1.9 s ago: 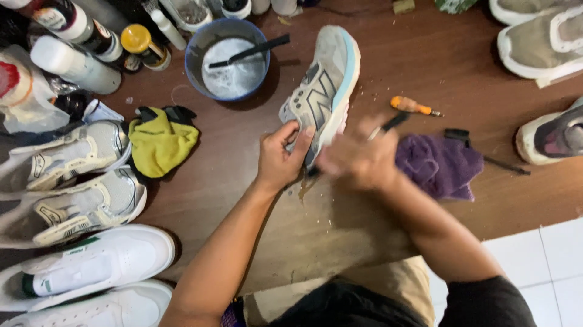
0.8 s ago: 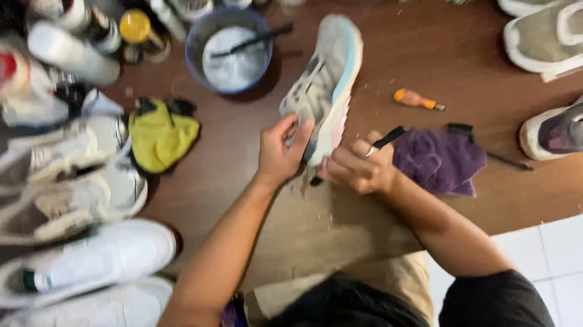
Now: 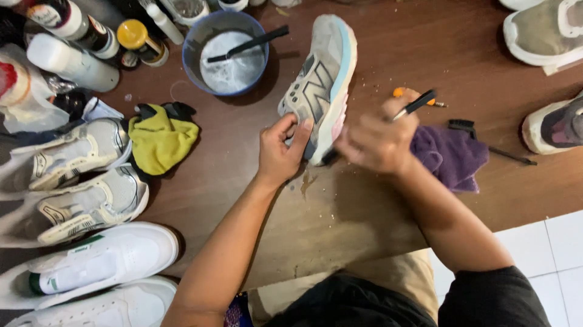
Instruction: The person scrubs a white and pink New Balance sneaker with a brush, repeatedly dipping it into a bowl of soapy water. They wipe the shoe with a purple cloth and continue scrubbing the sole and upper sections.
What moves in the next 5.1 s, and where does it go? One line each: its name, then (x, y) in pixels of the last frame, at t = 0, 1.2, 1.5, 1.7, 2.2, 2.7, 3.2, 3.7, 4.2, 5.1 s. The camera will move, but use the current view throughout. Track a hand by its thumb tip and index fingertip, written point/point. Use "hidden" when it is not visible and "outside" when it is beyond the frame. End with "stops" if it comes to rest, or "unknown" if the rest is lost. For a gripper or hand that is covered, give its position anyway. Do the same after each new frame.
white and pink New Balance sneaker: (322, 84) (327, 93) (330, 100) (329, 96) (328, 99) (328, 94) (328, 96) (323, 100) (323, 102) (327, 99)
black scrubbing brush: (381, 125) (364, 119) (465, 77) (529, 119) (463, 198) (334, 193) (342, 191) (372, 103) outside (409, 153)
purple cloth: (448, 158) (448, 158) (448, 158) (448, 158) (442, 168) (319, 169) (317, 161) (361, 102) (377, 51) (374, 159)
left hand: (308, 121)/(299, 141) (310, 126)/(301, 144) (311, 128)/(293, 147) (309, 129)/(286, 148) (309, 129)/(285, 147) (312, 128)/(299, 145) (311, 127)/(299, 145) (311, 127)/(299, 143) (310, 132)/(293, 148) (306, 125)/(300, 143)
right hand: (340, 124)/(358, 141) (336, 119)/(350, 138) (452, 44)/(446, 78) (484, 113)/(528, 115) (454, 175)/(467, 163) (314, 168)/(321, 164) (318, 165)/(320, 157) (365, 69)/(377, 74) (345, 11)/(366, 10) (376, 114)/(372, 116)

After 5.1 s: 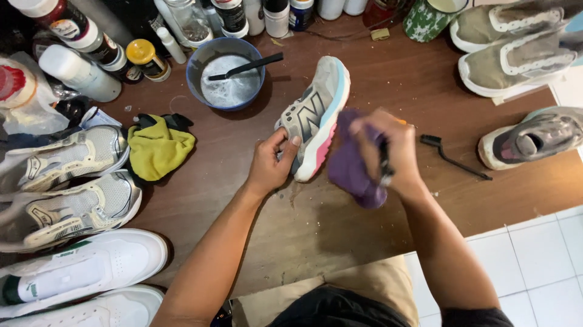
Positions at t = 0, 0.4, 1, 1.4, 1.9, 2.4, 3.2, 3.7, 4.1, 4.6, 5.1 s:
white and pink New Balance sneaker: (314, 115) (312, 116) (314, 117) (309, 119) (315, 113) (314, 118) (320, 137) (320, 106) (307, 126) (306, 138) (302, 132)
black scrubbing brush: (385, 162) (348, 165) (376, 124) (343, 81) (333, 200) (393, 221) (345, 78) (250, 83) (241, 69) (373, 98) (350, 99)
purple cloth: (355, 162) (335, 145) (359, 149) (343, 94) (314, 173) (367, 187) (449, 159) stops
left hand: (296, 137)/(290, 154) (297, 137)/(293, 152) (296, 138)/(288, 153) (295, 140)/(282, 156) (297, 138)/(288, 155) (300, 140)/(292, 156) (318, 181)/(317, 164) (314, 177)/(302, 169) (295, 146)/(284, 153) (308, 131)/(289, 139) (327, 129)/(307, 146)
right hand: (356, 128)/(353, 130) (330, 141)/(328, 136) (354, 102)/(356, 100) (344, 68)/(348, 75) (310, 189)/(316, 180) (384, 190)/(377, 179) (322, 87)/(328, 66) (255, 80)/(255, 77) (251, 71)/(247, 67) (346, 88)/(370, 104) (326, 103)/(352, 113)

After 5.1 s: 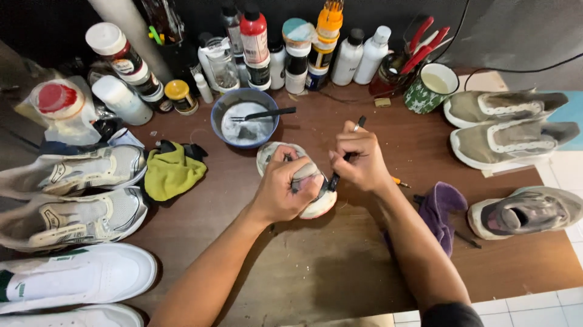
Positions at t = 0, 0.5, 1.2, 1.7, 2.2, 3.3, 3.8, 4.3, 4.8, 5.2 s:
white and pink New Balance sneaker: (301, 177) (299, 177) (293, 175) (301, 181) (300, 183) (291, 189) (292, 187) (298, 191) stops
black scrubbing brush: (346, 154) (344, 157) (351, 174) (365, 193) (385, 185) (389, 206) (369, 200) (380, 180) (360, 184) (360, 188)
left hand: (323, 178)/(304, 190) (320, 176)/(301, 190) (316, 170)/(299, 186) (321, 172)/(306, 189) (322, 171)/(307, 189) (330, 170)/(306, 188) (332, 174)/(311, 189) (334, 181)/(311, 194) (343, 197)/(320, 205) (341, 196)/(320, 203)
right hand: (325, 155)/(347, 167) (322, 158)/(345, 170) (326, 172)/(349, 192) (346, 189)/(361, 209) (369, 177)/(379, 200) (357, 198)/(377, 219) (345, 194)/(361, 216) (363, 170)/(377, 192) (341, 183)/(352, 192) (349, 182)/(359, 166)

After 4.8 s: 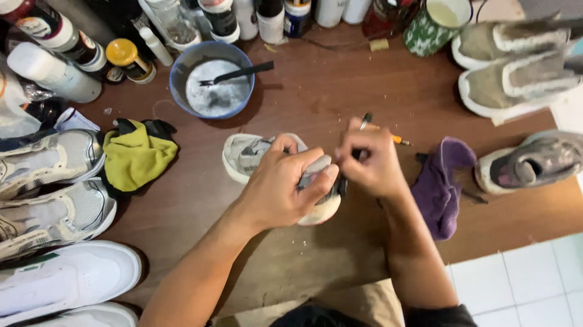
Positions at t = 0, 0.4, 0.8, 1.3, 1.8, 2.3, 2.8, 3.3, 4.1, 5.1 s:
white and pink New Balance sneaker: (282, 174) (280, 171) (273, 169) (284, 165) (271, 173) (270, 177) (268, 176) (271, 175) (284, 175) (283, 174)
black scrubbing brush: (353, 154) (353, 159) (359, 159) (375, 151) (376, 147) (385, 144) (366, 155) (363, 168) (396, 168) (388, 183)
left hand: (334, 176)/(307, 187) (332, 175)/(307, 183) (331, 168)/(307, 180) (330, 168)/(314, 170) (328, 165)/(310, 166) (327, 161)/(307, 166) (326, 163)/(307, 167) (325, 157)/(306, 162) (329, 160)/(310, 167) (309, 137)/(298, 155)
right hand: (330, 155)/(345, 164) (340, 152)/(351, 132) (345, 162)/(354, 143) (356, 147)/(372, 142) (359, 150)/(373, 144) (369, 139)/(384, 141) (348, 157)/(361, 159) (338, 165)/(353, 182) (372, 165)/(389, 188) (362, 173)/(373, 201)

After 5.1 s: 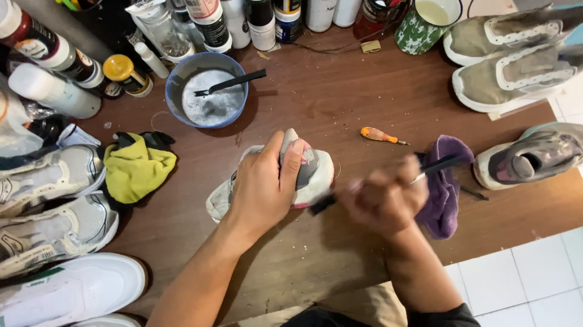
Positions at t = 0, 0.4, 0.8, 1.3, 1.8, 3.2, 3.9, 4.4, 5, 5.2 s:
white and pink New Balance sneaker: (278, 179) (277, 179) (284, 177) (292, 173) (290, 179) (296, 188) (284, 181) (276, 183) (289, 196) (301, 197)
black scrubbing brush: (383, 184) (398, 184) (373, 199) (396, 167) (397, 185) (367, 207) (395, 179) (399, 173) (413, 180) (396, 210)
left hand: (301, 142)/(293, 160) (299, 137)/(292, 159) (310, 151)/(300, 165) (298, 165)/(288, 180) (305, 158)/(295, 174) (323, 233)/(295, 232) (325, 210)/(292, 211) (327, 207)/(301, 206) (324, 189)/(301, 200) (334, 182)/(314, 198)
right hand: (356, 176)/(369, 203) (369, 174)/(383, 203) (351, 190)/(362, 219) (384, 158)/(399, 186) (369, 183)/(389, 204) (349, 201)/(377, 207) (370, 178)/(396, 198) (374, 168)/(397, 191) (387, 177)/(411, 203) (370, 209)/(401, 240)

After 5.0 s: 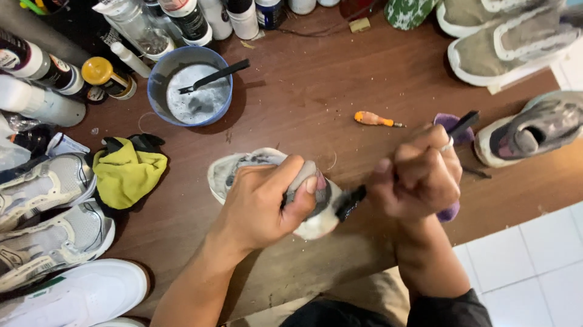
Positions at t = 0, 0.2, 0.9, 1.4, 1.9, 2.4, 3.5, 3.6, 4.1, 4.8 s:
white and pink New Balance sneaker: (278, 193) (289, 192) (300, 189) (299, 189) (251, 169) (251, 160) (289, 195) (287, 197) (277, 221) (295, 214)
black scrubbing brush: (407, 165) (391, 198) (429, 188) (399, 160) (479, 158) (458, 210) (437, 317) (458, 311) (429, 326) (411, 309)
purple cloth: (452, 159) (452, 159) (452, 159) (452, 159) (452, 159) (452, 159) (414, 272) (410, 283) (386, 300) (351, 274)
left hand: (313, 182)/(291, 195) (321, 175)/(303, 192) (299, 162)/(305, 177) (288, 162)/(276, 188) (217, 128)/(242, 156) (203, 121)/(234, 148) (365, 283)/(327, 288) outside/(340, 295) outside (273, 286)/(269, 263)
right hand: (379, 164)/(407, 189) (364, 199)/(398, 229) (405, 177)/(428, 211) (393, 144)/(410, 171) (434, 156)/(483, 135) (445, 203)/(446, 192) (444, 252)/(437, 243) (433, 247)/(476, 264) (427, 311)/(369, 254) (363, 257)/(327, 213)

